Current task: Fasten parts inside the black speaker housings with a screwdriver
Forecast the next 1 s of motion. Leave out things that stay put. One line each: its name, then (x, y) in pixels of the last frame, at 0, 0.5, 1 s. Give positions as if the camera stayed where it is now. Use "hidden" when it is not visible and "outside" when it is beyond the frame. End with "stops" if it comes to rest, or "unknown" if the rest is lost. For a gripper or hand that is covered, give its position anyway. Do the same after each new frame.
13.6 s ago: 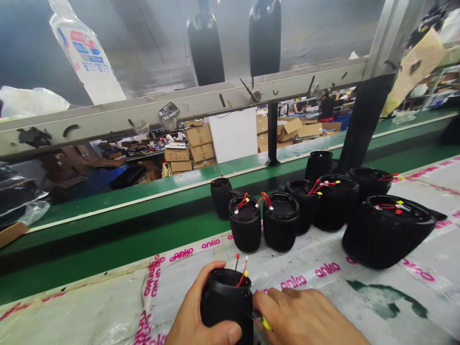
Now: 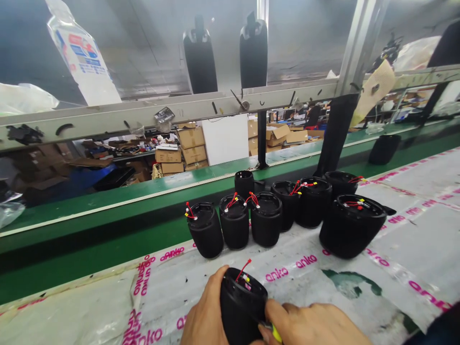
black speaker housing: (243, 307) (236, 298) (237, 302)

